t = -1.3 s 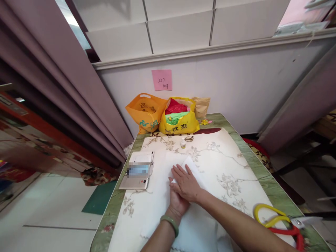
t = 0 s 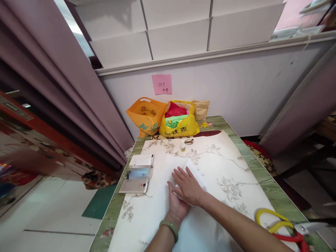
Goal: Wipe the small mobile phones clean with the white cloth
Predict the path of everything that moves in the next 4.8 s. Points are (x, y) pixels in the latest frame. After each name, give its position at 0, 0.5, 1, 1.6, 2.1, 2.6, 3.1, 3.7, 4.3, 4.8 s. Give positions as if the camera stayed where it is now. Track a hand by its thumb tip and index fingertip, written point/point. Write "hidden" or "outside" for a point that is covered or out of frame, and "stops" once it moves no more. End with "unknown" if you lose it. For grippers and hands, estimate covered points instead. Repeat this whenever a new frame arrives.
small silver keypad phone: (186, 189) (186, 188) hidden hidden (187, 190) (186, 192) (188, 182) (189, 182) hidden hidden
white cloth: (194, 218) (197, 217) (196, 221) (195, 224) (197, 220) (198, 218) (202, 217) (204, 212) (196, 225) (196, 227)
right hand: (173, 188)/(172, 173) (179, 170)/(180, 159) (172, 188)/(168, 176) (177, 193)/(173, 178) (181, 177)/(178, 165) (176, 176)/(173, 166) (202, 187)/(204, 174) (222, 168)/(219, 166) (176, 191)/(172, 178) (178, 194)/(173, 180)

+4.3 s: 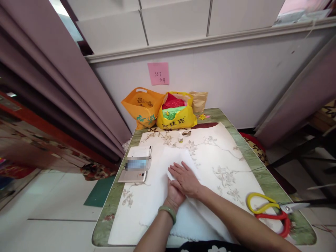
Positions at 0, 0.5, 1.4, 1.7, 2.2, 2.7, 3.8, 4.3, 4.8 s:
small silver keypad phone: hidden hidden hidden (187, 175) (188, 178) hidden (183, 183) (190, 173) (191, 170)
white cloth: (191, 209) (191, 210) (194, 210) (196, 204) (196, 204) (191, 213) (193, 206) (198, 202) (200, 201)
left hand: (173, 172)/(180, 166) (171, 170)/(181, 166) (186, 172)/(188, 166) (186, 170)/(187, 164) (186, 173)/(186, 165) (174, 168)/(184, 167) (183, 172)/(184, 166) (195, 176)/(191, 169) (195, 174)/(197, 173)
right hand: (172, 179)/(169, 168) (175, 182)/(170, 169) (181, 178)/(175, 171) (186, 160)/(181, 157) (190, 162)/(187, 154) (179, 188)/(173, 173) (183, 171)/(179, 161) (194, 158)/(192, 163) (196, 156)/(191, 159)

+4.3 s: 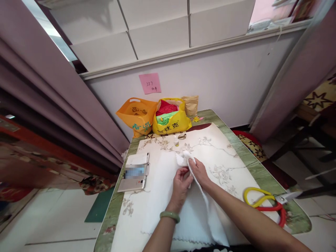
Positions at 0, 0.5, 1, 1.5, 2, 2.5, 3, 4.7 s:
small silver keypad phone: (186, 175) (187, 172) (180, 179) (175, 186) (171, 194) (172, 193) (180, 180) (176, 162)
white cloth: (197, 203) (197, 201) (194, 206) (187, 208) (188, 203) (186, 213) (189, 207) hidden
left hand: (191, 177)/(187, 170) (191, 175)/(192, 174) (184, 184)/(181, 177) (175, 184)/(178, 177) (169, 199)/(166, 201) (174, 191)/(175, 183) (179, 184)/(180, 182) (174, 165)/(177, 168)
right hand: (190, 160)/(189, 165) (190, 157)/(187, 161) (188, 162)/(189, 169) (181, 174)/(177, 181) (186, 173)/(183, 168) (177, 192)/(170, 179) (183, 176)/(178, 172) unknown

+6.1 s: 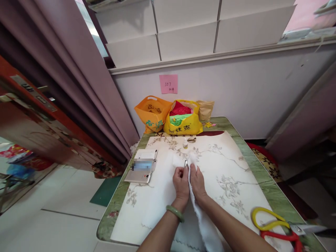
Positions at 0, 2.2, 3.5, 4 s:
small silver keypad phone: (186, 165) (188, 185) (188, 186) (183, 168)
white cloth: (193, 206) (199, 210) hidden (188, 214)
left hand: (187, 168)/(186, 174) (187, 179)/(187, 187) (185, 179)/(187, 183) (179, 172)/(182, 176)

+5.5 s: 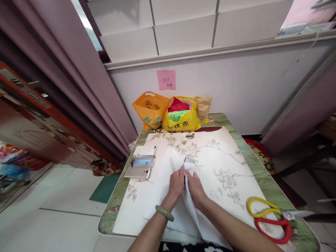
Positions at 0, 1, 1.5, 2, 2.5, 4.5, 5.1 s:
small silver keypad phone: (187, 167) (186, 178) (181, 164) (179, 170) (183, 170) (184, 174) (182, 178)
left hand: (185, 167)/(187, 178) (186, 167)/(187, 182) (183, 168)/(181, 167) (179, 167)/(180, 169) (183, 170)/(187, 175) (181, 169)/(183, 170) (175, 171)/(183, 167)
right hand: (187, 169)/(186, 169) (189, 165)/(187, 169) (192, 167)/(187, 168) (206, 163)/(191, 166) (187, 172)/(184, 170) unknown

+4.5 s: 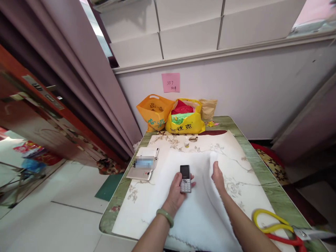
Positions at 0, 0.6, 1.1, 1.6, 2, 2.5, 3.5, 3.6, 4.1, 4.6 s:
small silver keypad phone: (185, 178) (182, 182) (181, 185) (176, 188) (189, 180) (192, 183) (182, 178) (182, 180) (181, 186) hidden
white cloth: hidden (189, 209) (188, 208) (188, 213) (196, 208) (200, 204) (196, 204) (195, 203) (191, 207) (188, 212)
left hand: (182, 173)/(184, 174) (176, 174)/(184, 171) (180, 176)/(184, 170) (177, 175)/(183, 171) (190, 187)/(189, 171) (194, 190)/(191, 173) (180, 175)/(183, 173) (180, 176)/(184, 171) (183, 177)/(184, 172) unknown

